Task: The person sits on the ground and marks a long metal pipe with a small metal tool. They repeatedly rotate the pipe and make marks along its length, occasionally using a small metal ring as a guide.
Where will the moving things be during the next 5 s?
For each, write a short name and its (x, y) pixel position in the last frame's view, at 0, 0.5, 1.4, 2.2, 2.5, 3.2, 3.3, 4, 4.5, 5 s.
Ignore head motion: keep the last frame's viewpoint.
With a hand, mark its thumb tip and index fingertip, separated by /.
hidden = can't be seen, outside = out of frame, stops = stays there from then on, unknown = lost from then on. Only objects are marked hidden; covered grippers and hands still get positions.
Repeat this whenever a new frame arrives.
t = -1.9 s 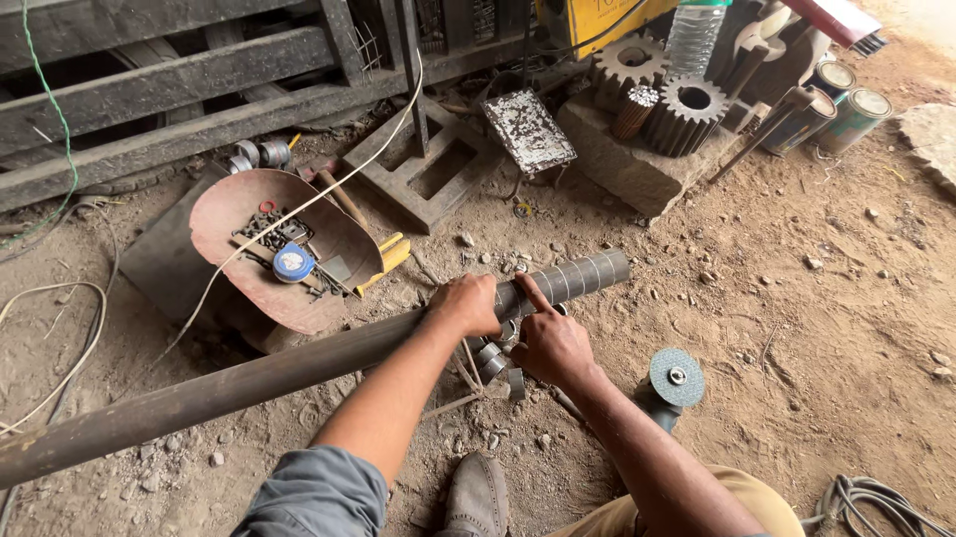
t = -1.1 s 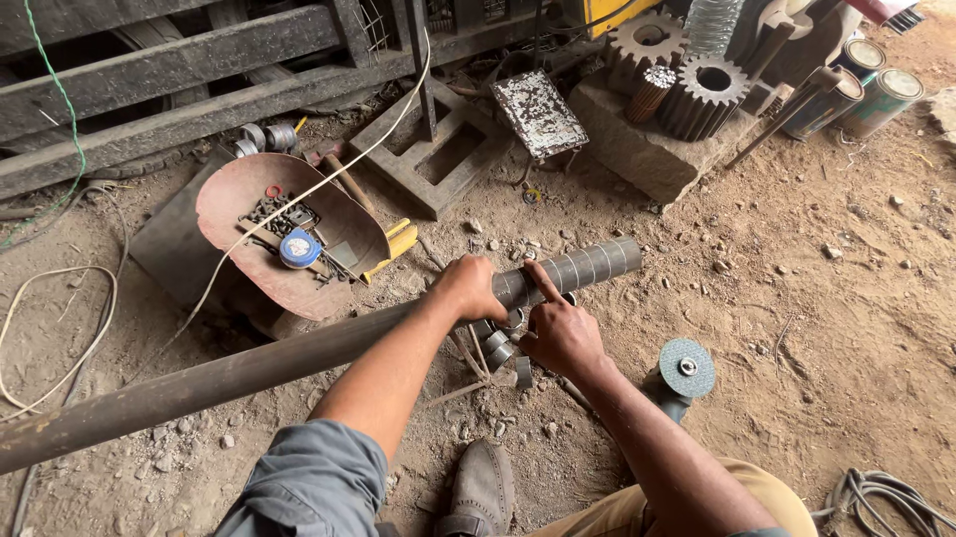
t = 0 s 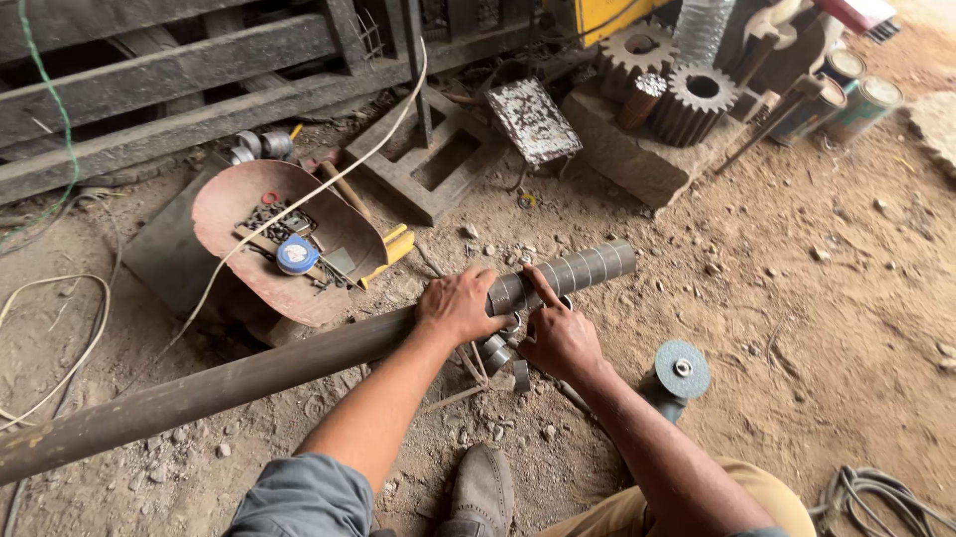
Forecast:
left hand: (510, 330)/(489, 274) (505, 326)/(480, 298) (510, 326)/(489, 292) (508, 325)/(490, 296) (499, 324)/(490, 299) (497, 326)/(487, 297) (499, 325)/(487, 301) (497, 325)/(484, 294) (505, 330)/(481, 290) (496, 330)/(488, 306)

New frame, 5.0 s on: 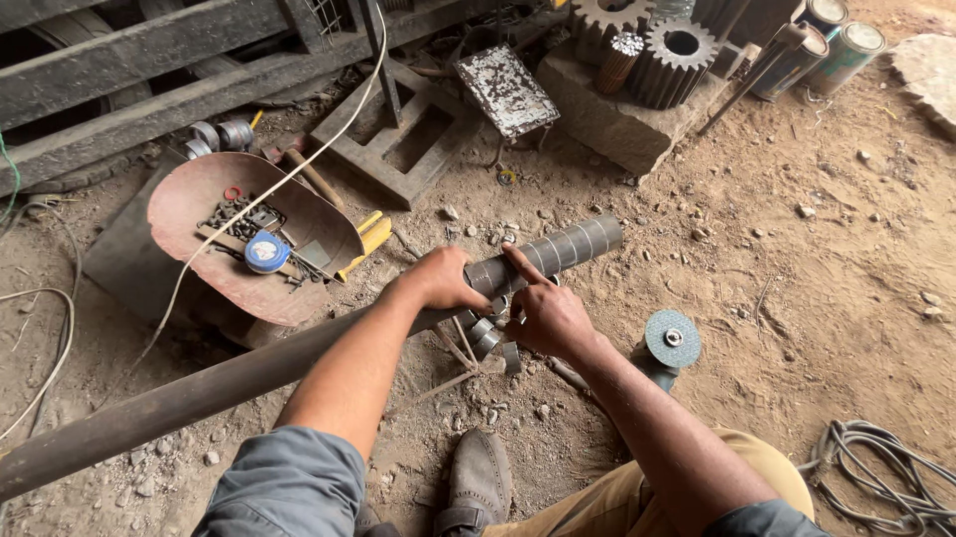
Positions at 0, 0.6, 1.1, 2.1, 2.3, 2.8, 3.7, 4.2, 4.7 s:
left hand: (481, 310)/(471, 286) (486, 309)/(471, 287) (485, 309)/(470, 289) (494, 309)/(466, 263) (493, 307)/(468, 268) (489, 309)/(468, 269) (493, 306)/(466, 275) (492, 309)/(465, 275) (443, 320)/(433, 268)
right hand: (520, 323)/(524, 319) (517, 322)/(524, 319) (517, 325)/(527, 321) (537, 341)/(537, 340) (538, 340)/(546, 342) (536, 339)/(547, 338) (542, 337)/(544, 340) (538, 339)/(542, 339) (544, 333)/(545, 333)

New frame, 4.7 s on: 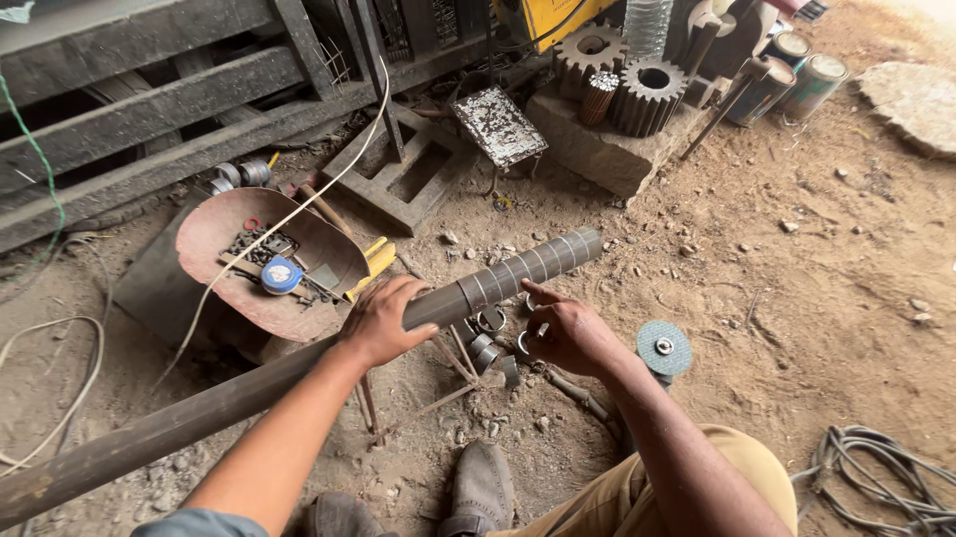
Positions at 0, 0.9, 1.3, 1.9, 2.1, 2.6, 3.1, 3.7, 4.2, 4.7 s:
small metal marking tool: (542, 330) (548, 327) (544, 329) (539, 333) (539, 331) (534, 336) (495, 373) hidden hidden hidden
left hand: (438, 330)/(428, 282) (383, 349)/(378, 301) (378, 357)/(369, 321) (333, 381)/(321, 322) (303, 403)/(292, 367) (306, 403)/(278, 359) (308, 395)/(287, 348) stops
right hand: (533, 340)/(534, 340) (533, 340)/(542, 342) (530, 340)/(538, 342) (527, 346)/(531, 343) (528, 342)/(524, 334) (524, 347)/(527, 348) (498, 372)/(496, 374) (498, 366)/(488, 331) (484, 361)/(483, 361) (495, 366)/(496, 365)

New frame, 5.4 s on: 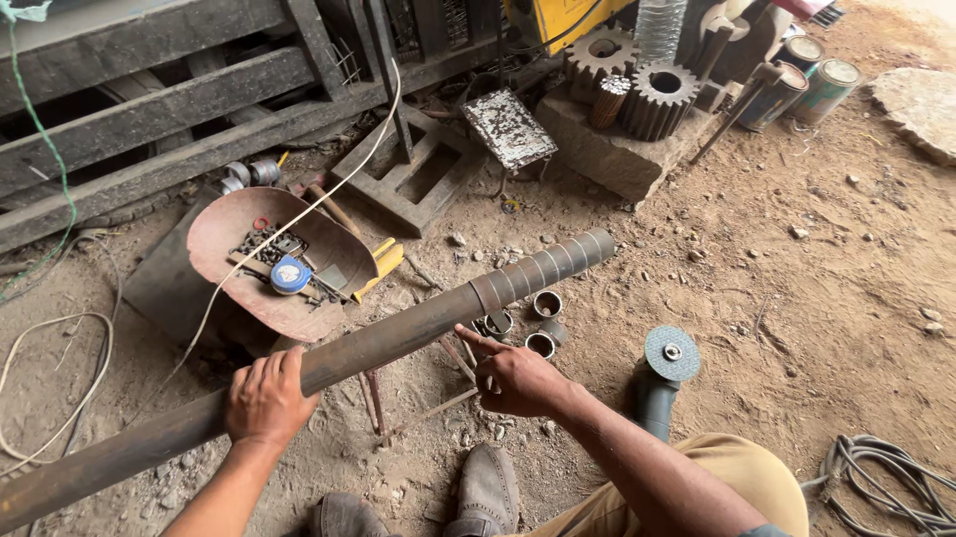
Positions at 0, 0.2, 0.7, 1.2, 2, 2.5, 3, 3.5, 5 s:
long metal pipe: (314, 368) (315, 367) (318, 362) (316, 362) (301, 370) (287, 368) (285, 374) (284, 372) (275, 375)
small metal marking tool: (491, 383) (493, 373) (496, 372) (502, 361) (525, 311) hidden hidden hidden hidden
left hand: (318, 396)/(294, 346) (323, 401)/(297, 344) (317, 387)/(302, 337) (323, 400)/(311, 359) (322, 383)/(306, 344) (321, 385)/(312, 341) (320, 388)/(312, 349) (326, 376)/(318, 346) (321, 390)/(311, 353)
right hand: (491, 389)/(492, 389) (491, 379)/(486, 374) (497, 376)/(496, 377) (500, 365)/(499, 367) (512, 316)/(512, 311) (487, 277)/(488, 273) (496, 274)/(490, 270) (493, 267)/(489, 265) (498, 276)/(490, 268)

